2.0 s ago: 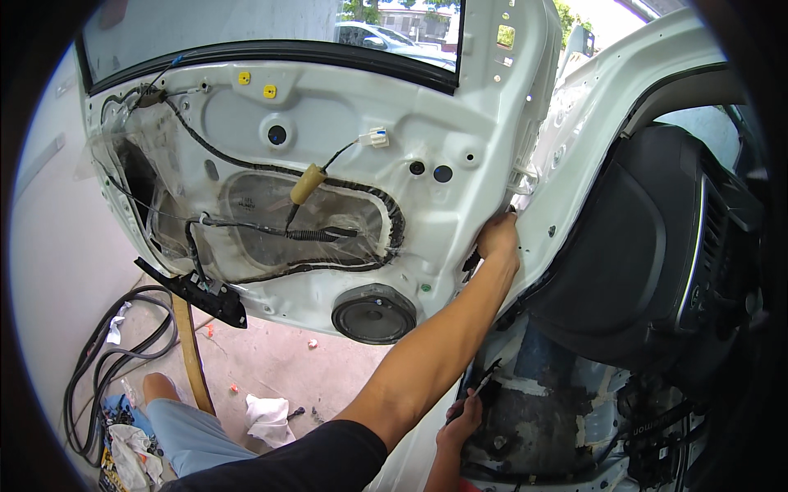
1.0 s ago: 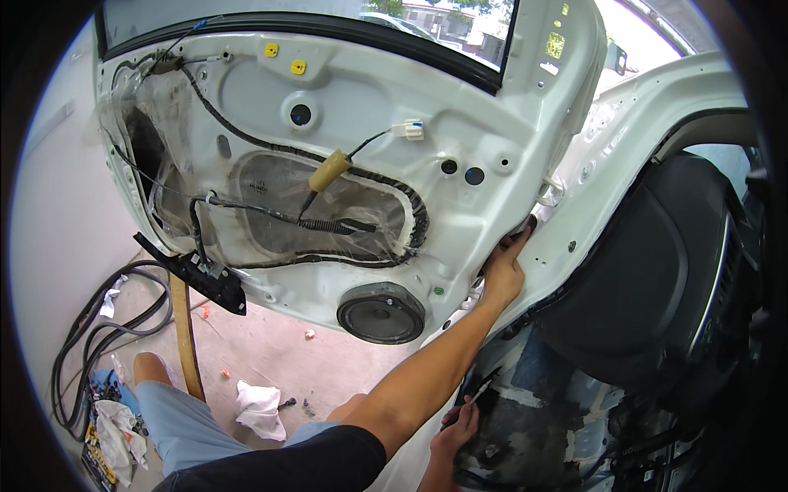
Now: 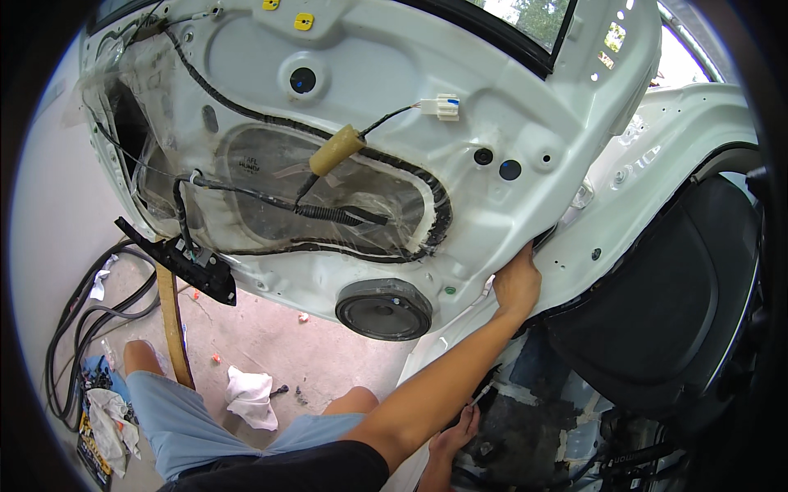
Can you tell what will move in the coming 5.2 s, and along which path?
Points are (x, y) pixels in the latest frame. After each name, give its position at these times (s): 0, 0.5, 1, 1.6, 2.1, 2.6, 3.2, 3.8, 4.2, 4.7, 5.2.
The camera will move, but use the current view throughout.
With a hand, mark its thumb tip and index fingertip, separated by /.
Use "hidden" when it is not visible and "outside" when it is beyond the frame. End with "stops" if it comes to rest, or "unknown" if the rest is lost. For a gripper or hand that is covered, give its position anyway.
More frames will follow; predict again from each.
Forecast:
black-handled screwdriver: (477, 400) (495, 398) (519, 395) (525, 287) (517, 281) (523, 276) (536, 252) (537, 246) (525, 278) (537, 274) (537, 280)
left hand: (528, 254)/(528, 229) (525, 255)/(520, 242) (527, 255)/(520, 257) (528, 275)/(533, 285) (526, 282)/(529, 286) (529, 288)/(530, 284) (543, 268)/(533, 223) (538, 263)/(533, 220) (535, 288)/(522, 254) (542, 279)/(538, 273) (547, 266)/(551, 272)
right hand: (472, 407)/(469, 397) (469, 407)/(462, 399) (507, 404)/(517, 392) (533, 267)/(529, 259) (531, 257)/(526, 265) (536, 261)/(521, 257) (530, 258)/(518, 262) (528, 254)/(514, 267) (533, 253)/(519, 269) (544, 256)/(531, 261) (543, 261)/(532, 262)

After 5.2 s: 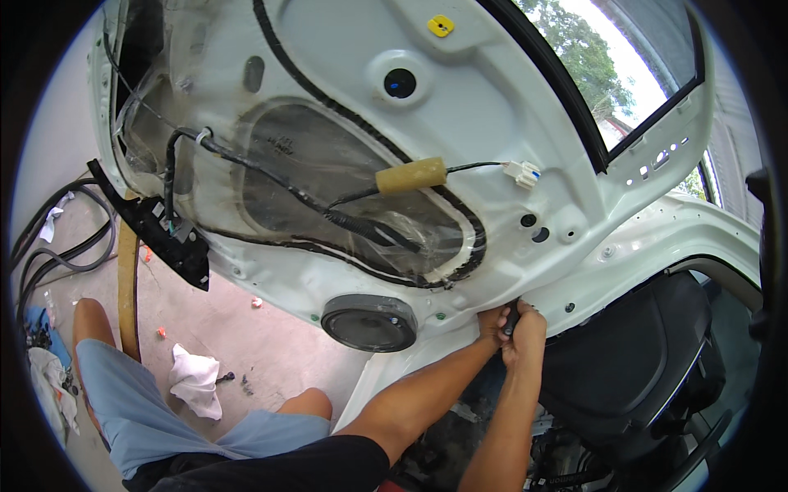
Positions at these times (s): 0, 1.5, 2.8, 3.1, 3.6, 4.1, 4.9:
black-handled screwdriver: (512, 317) (495, 303) (502, 304) (499, 300) (502, 294) (511, 290) (519, 288)
left hand: (511, 301)/(514, 307) (501, 296)/(490, 295) (500, 308)/(496, 294) (493, 311)/(495, 287) (500, 307)/(502, 283) stops
right hand: (521, 302)/(511, 301) (505, 295)/(492, 292) (514, 291)/(503, 292) (514, 290)/(499, 292) (510, 291)/(502, 291) (516, 290)/(504, 286) (514, 290)/(517, 279)

